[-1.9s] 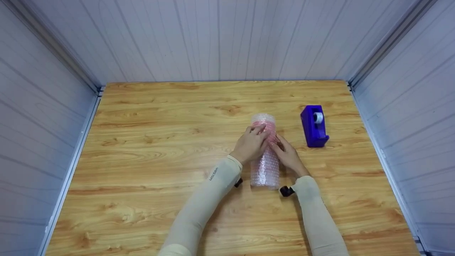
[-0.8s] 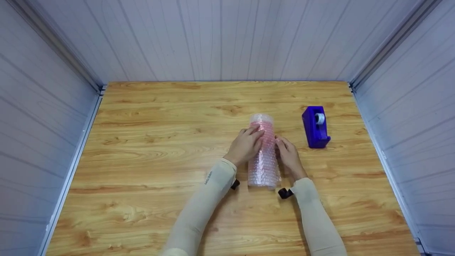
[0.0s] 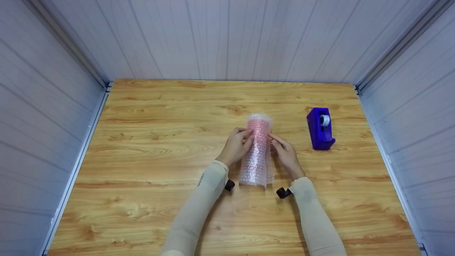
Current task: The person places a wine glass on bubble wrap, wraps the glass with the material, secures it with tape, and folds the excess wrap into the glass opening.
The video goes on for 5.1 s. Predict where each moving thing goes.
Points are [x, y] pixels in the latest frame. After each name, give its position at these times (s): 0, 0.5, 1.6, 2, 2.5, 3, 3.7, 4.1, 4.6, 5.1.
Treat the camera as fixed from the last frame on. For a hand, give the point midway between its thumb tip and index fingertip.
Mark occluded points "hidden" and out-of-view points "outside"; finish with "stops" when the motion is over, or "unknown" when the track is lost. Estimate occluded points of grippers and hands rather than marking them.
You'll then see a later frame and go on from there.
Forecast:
left hand: [251, 131] [246, 133] [241, 142] [243, 134] [252, 132] stops
right hand: [269, 136] [262, 138] [251, 141] [251, 141] [251, 141] [252, 141] [285, 128] [319, 125] [328, 132] [329, 133]

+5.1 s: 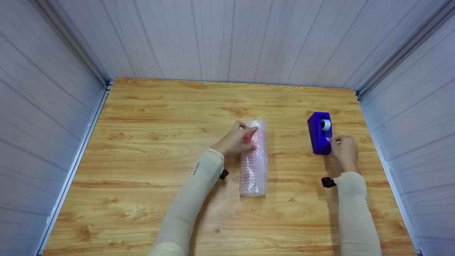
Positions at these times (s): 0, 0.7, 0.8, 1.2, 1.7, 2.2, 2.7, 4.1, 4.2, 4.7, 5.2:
piece of clear tape: [328, 139] [331, 135] [330, 135] [331, 136] [331, 136] [331, 137] [332, 143] [331, 148] [330, 148] [329, 149] [323, 153]
right hand: [329, 138] [332, 135] [332, 134] [331, 133] [331, 134] [333, 137] [334, 143] [329, 149] [328, 150] [326, 150] [321, 153]

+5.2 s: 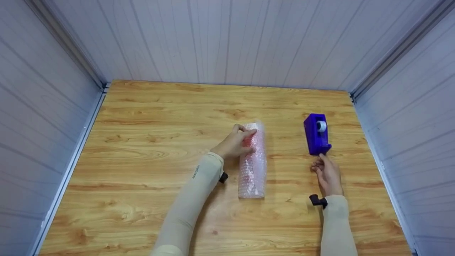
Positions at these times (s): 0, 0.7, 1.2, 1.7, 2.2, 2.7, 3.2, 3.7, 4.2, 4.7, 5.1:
piece of clear tape: [319, 154] [310, 152] [300, 149] [279, 146] [261, 143] [254, 144] stops
right hand: [317, 154] [309, 153] [298, 150] [280, 146] [262, 143] [253, 144] [251, 144] [251, 145] [255, 146] stops

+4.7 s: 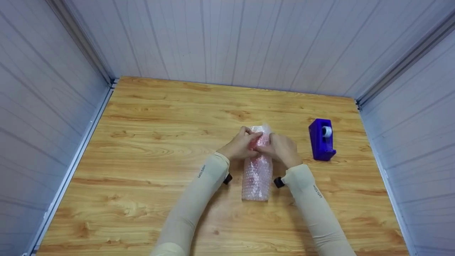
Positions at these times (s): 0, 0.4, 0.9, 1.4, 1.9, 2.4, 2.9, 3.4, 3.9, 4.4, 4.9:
red wine glass in bubble wrap: [257, 163] [258, 163] [258, 163] [259, 163] [258, 163] [258, 163] [258, 161] [260, 156] [261, 147] [263, 142] [264, 141]
left hand: [258, 142] [259, 142] [260, 142] [261, 140] [255, 137] [252, 144] [253, 141] [256, 136] stops
right hand: [261, 146] [260, 146] [264, 148] [267, 149] [263, 150] [264, 152] [262, 149] [263, 143] [264, 137] stops

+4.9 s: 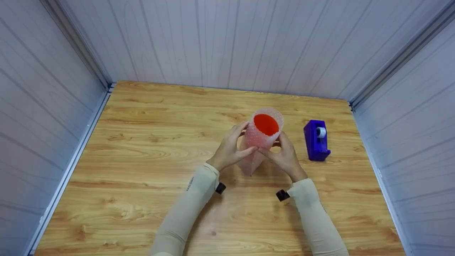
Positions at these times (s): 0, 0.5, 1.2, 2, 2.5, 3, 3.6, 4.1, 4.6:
right hand: [262, 137] [263, 137] [266, 135] [267, 134] [271, 133] [273, 133] [269, 136] [267, 140] [266, 143]

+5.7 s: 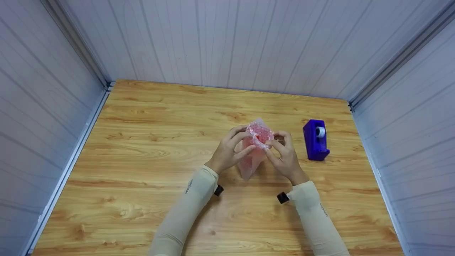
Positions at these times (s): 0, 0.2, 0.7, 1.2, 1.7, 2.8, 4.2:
right hand: [263, 146] [262, 147] [261, 147] [261, 147] [261, 148] [259, 139] [257, 138]

